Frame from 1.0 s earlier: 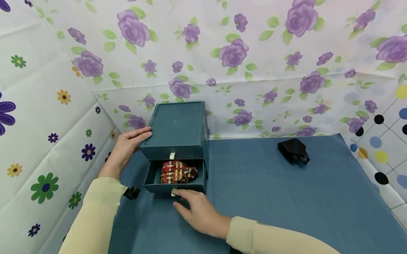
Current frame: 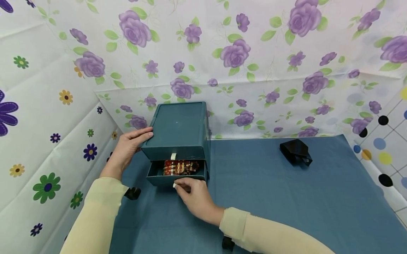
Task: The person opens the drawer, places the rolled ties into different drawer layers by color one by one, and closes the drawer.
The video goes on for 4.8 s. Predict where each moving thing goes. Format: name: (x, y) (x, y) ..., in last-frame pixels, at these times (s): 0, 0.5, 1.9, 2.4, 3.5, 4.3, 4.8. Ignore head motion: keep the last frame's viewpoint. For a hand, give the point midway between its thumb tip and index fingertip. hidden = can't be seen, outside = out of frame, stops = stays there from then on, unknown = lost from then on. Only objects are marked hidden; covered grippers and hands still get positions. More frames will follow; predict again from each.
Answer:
teal drawer with cream pull tab: (176, 180) (176, 176) (177, 166) stops
right hand: (173, 183) (174, 178) (176, 168) (177, 167) (181, 176) (180, 177) (180, 183)

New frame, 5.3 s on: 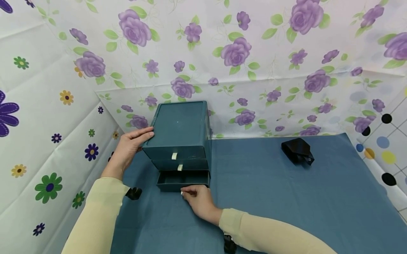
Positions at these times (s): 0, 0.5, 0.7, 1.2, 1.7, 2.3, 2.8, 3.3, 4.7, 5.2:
teal drawer with cream pull tab: (182, 188) (181, 196) (181, 199) stops
right hand: (180, 189) (179, 199) (179, 201) (178, 203) (183, 195) (253, 118) (293, 119) unknown

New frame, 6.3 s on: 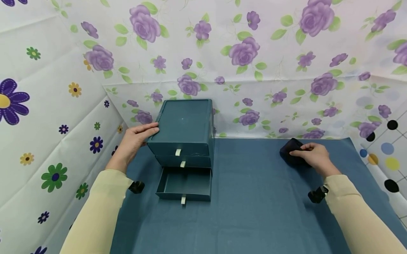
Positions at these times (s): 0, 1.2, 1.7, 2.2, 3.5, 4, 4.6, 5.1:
rolled dark navy tie: (293, 152) (245, 160) (206, 180) (187, 180) (180, 182) stops
right hand: (290, 150) (244, 157) (205, 176) (186, 177) (179, 177) (179, 176) (181, 175) (184, 173)

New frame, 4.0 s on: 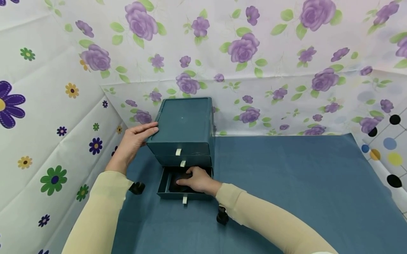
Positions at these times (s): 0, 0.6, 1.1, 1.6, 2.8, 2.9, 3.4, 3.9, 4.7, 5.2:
teal drawer with cream pull tab: (184, 196) (184, 196) (184, 196) (184, 196) (185, 197) (185, 196) (185, 197) (185, 195) (186, 190) (186, 185)
rolled dark navy tie: (181, 182) (183, 182) (183, 184) (194, 180) stops
right hand: (180, 175) (182, 175) (184, 173) (190, 171) (183, 202) (184, 201) (183, 199) (182, 197) (183, 191) (184, 186)

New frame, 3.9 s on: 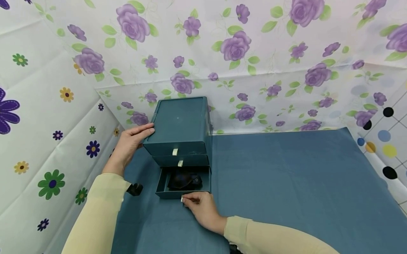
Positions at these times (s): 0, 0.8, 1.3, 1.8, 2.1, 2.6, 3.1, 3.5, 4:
teal drawer with cream pull tab: (182, 195) (184, 190) (184, 185) (184, 181) (184, 178) (184, 175) (183, 171) stops
right hand: (180, 196) (181, 190) (182, 185) (183, 181) (183, 179) (184, 176) (184, 172) stops

